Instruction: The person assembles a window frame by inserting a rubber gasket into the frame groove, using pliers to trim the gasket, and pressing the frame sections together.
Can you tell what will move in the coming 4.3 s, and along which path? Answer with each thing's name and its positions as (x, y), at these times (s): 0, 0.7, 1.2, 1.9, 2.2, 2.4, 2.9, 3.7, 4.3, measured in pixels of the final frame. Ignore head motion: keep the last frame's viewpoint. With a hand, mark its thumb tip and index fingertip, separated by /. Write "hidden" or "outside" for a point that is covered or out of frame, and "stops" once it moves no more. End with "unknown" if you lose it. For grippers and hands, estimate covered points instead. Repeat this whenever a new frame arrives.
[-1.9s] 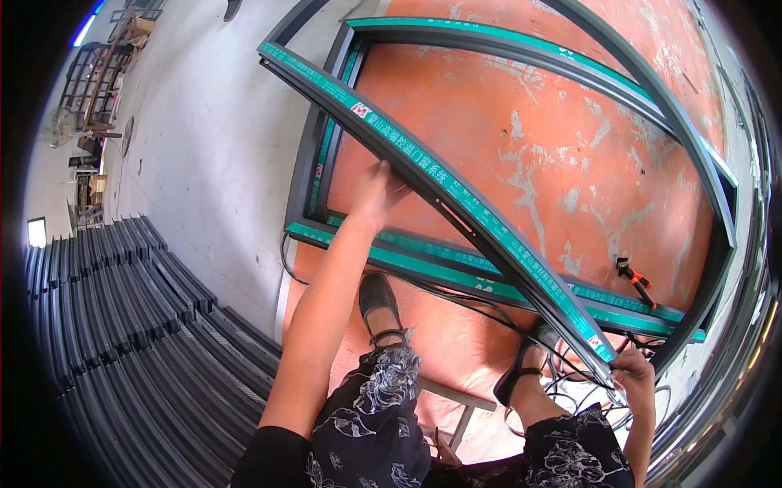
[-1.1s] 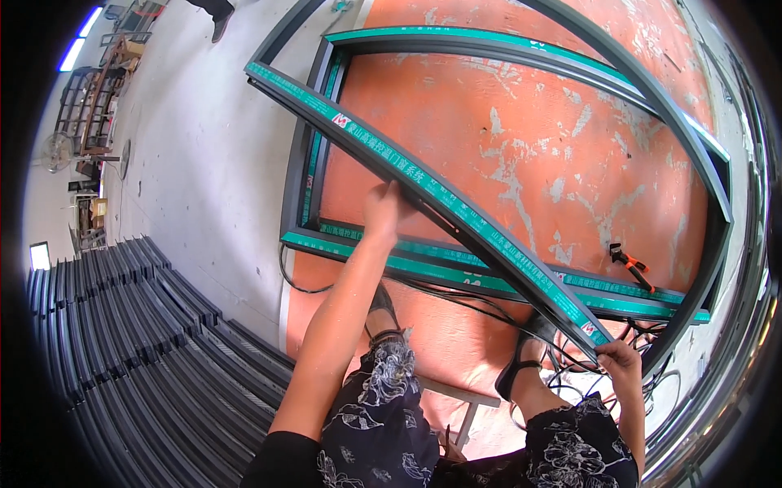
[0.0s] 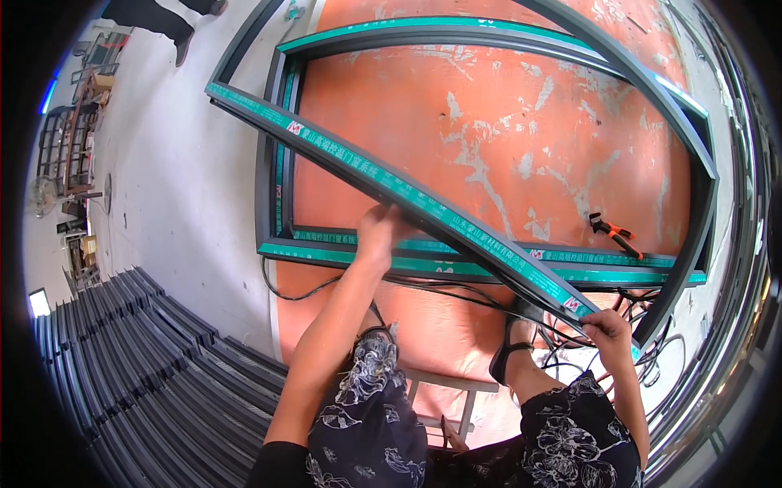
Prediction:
small dark grey window sash frame with green tape: (385, 185) (388, 143) stops
long black rubber gasket: (513, 290) (486, 265) (478, 262) (487, 264) (488, 264) (490, 267) (487, 274) stops
left hand: (398, 200)/(406, 207) (380, 164)/(388, 163) (390, 168)/(401, 173) (405, 183)/(416, 189) (398, 180)/(411, 184) (394, 170)/(406, 171) (398, 170)/(408, 173) (409, 182)/(417, 188) (420, 187)/(426, 191)
right hand: (585, 331)/(585, 322) (550, 322)/(550, 305) (544, 318)/(544, 304) (553, 327)/(551, 308) (553, 325)/(550, 306) (546, 333)/(543, 314) (544, 332)/(532, 323) (547, 329)/(529, 308) (541, 331)/(525, 310)

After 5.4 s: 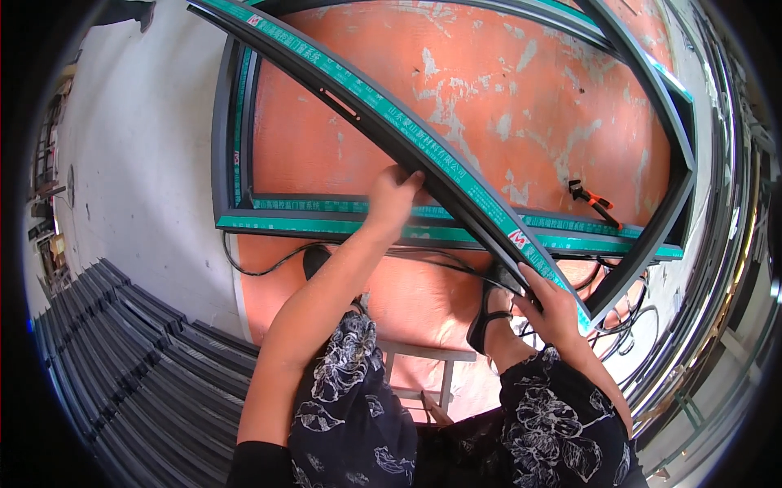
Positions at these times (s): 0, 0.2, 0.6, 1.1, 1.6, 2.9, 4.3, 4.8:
small dark grey window sash frame with green tape: (357, 90) (346, 73) (356, 45) (355, 43) (350, 38) (358, 18) (379, 37) (362, 40)
long black rubber gasket: (481, 244) (483, 249) (471, 261) (457, 255) (464, 255) (448, 243) (696, 305) (439, 290)
left hand: (419, 168)/(423, 173) (406, 155)/(411, 161) (368, 104)/(378, 111) (378, 110)/(386, 119) (376, 112)/(387, 121) (352, 71)/(372, 81) (263, 67)/(273, 95) (402, 229)/(407, 232)
right hand: (524, 302)/(522, 270) (541, 301)/(550, 267) (508, 288)/(504, 274) (490, 302)/(481, 297) (498, 313)/(495, 289) (487, 283)/(490, 256) unknown

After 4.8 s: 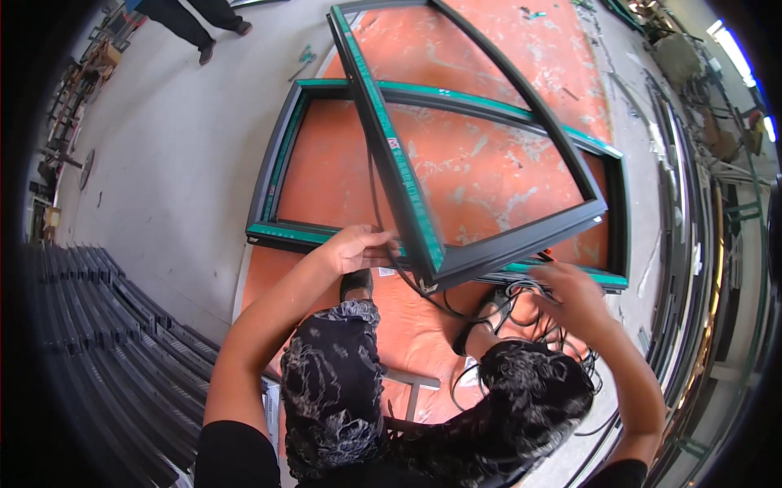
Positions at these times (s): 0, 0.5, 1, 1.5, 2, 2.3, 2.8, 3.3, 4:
long black rubber gasket: (409, 281) (413, 258) (398, 256) (392, 256) (394, 259) (395, 263) (401, 262) (407, 269) (400, 279)
left hand: (389, 233)/(392, 239) (412, 225)/(408, 234) (368, 140)/(377, 148) (371, 142)/(381, 144) (370, 142)/(377, 147) (365, 133)/(376, 135) (373, 145)/(383, 148) (370, 152)/(382, 159) (378, 162)/(384, 170)
right hand: (536, 299)/(535, 271) (419, 296)/(421, 254) (420, 297)/(405, 300) (411, 310)/(395, 321) (413, 310)/(397, 323) (414, 311)/(398, 326) (420, 308)/(405, 325) (424, 305)/(410, 322) unknown

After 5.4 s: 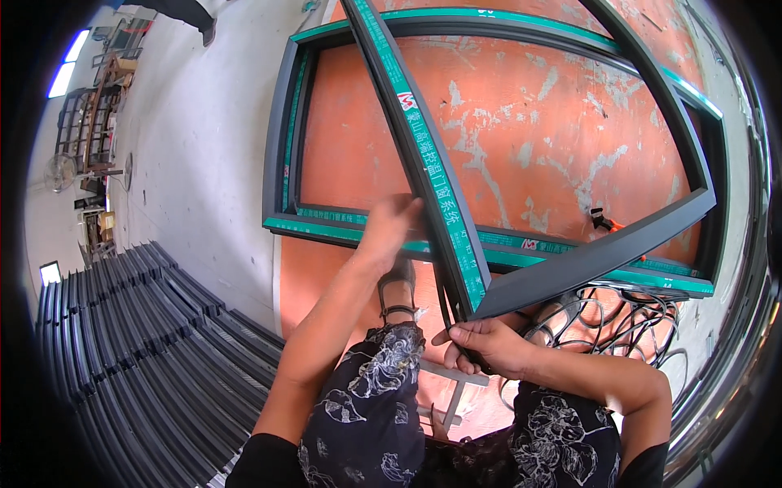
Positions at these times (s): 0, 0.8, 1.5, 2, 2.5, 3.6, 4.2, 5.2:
small dark grey window sash frame with green tape: (397, 81) (403, 83) (400, 80) (390, 72) (394, 73) (399, 90) (400, 95) (369, 97)
long black rubber gasket: (440, 290) (450, 285) (448, 282) (444, 289) (446, 303) (449, 310) (453, 316) (395, 317)
left hand: (420, 202)/(428, 205) (419, 184)/(423, 181) (379, 90)/(392, 94) (380, 100)/(387, 101) (429, 228)/(437, 227) (440, 266)/(444, 269) (451, 300)/(452, 291) (381, 264)/(387, 268)
right hand: (453, 329)/(436, 346) (465, 326)/(449, 341) (463, 328)/(449, 342) (456, 335)/(458, 332) (460, 325)/(446, 341) (456, 321)/(443, 338) (456, 320)/(444, 335) (554, 246)/(565, 263)

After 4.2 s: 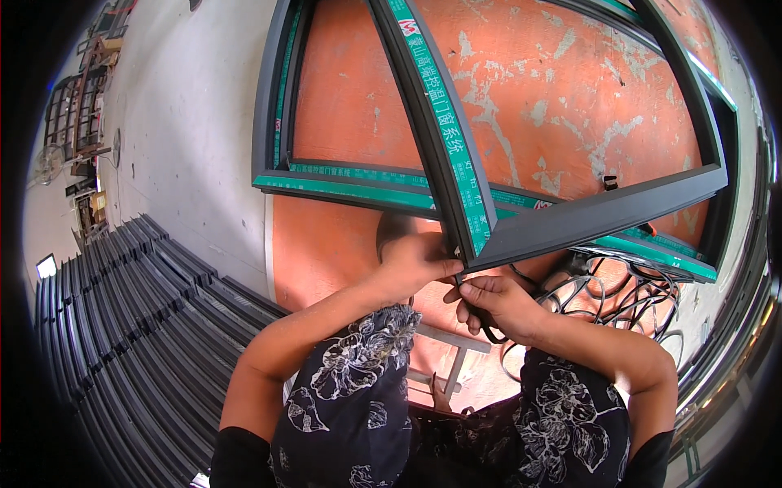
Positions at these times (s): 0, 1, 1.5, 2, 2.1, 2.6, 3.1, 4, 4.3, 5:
small dark grey window sash frame with green tape: (409, 32) (370, 37) outside outside outside (424, 12) stops
long black rubber gasket: (459, 281) (395, 279) (374, 233) (353, 227) (363, 238) (402, 264) (409, 266) (411, 217) (411, 221) (417, 256)
orange and black pliers: (612, 185) (612, 185) (612, 185) hidden hidden hidden (592, 284) (439, 243) (439, 246) (475, 260)
left hand: (457, 263)/(457, 252) (379, 222)/(385, 226) (356, 137)/(361, 143) (339, 174)/(352, 179) (344, 180)/(353, 185) (405, 225)/(419, 233) (426, 227)/(434, 237) (396, 227)/(395, 226) (393, 236)/(398, 225) (405, 235)/(403, 230)
right hand: (464, 285)/(450, 301) (569, 210)/(579, 229) (584, 139)/(594, 167) (621, 231)/(628, 222) (628, 219)/(635, 210) (637, 207)/(640, 196) (587, 318)/(589, 292) (454, 270)/(451, 244) (455, 267)/(451, 239) (501, 278)/(493, 251)

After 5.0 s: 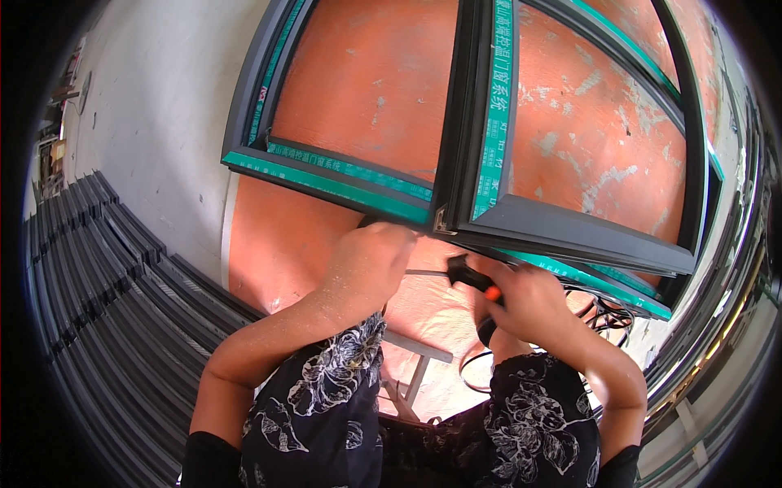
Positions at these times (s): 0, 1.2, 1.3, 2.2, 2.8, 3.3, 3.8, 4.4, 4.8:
small dark grey window sash frame with green tape: (499, 20) (499, 20) (499, 20) (501, 30) (500, 38) (503, 44) (507, 48) (507, 48) (372, 17)
long black rubber gasket: (418, 271) (407, 274) (412, 267) (429, 257) (446, 251) (448, 239) (453, 238) (462, 241) (480, 218)
left hand: (408, 246)/(403, 238) (414, 229)/(419, 227) (412, 217)/(417, 218) (434, 173)/(442, 191) (432, 200)/(429, 208) (432, 216)/(428, 222) (431, 223)/(436, 230) (450, 225)/(452, 229) (304, 149)/(308, 156)
right hand: (493, 299)/(488, 271) (409, 290)/(407, 277) (415, 286)/(413, 281) (441, 269)/(428, 278) (451, 271)/(459, 254) (466, 260)/(468, 245) (479, 259)/(473, 232) (483, 263)/(482, 241) (599, 289)/(607, 273)

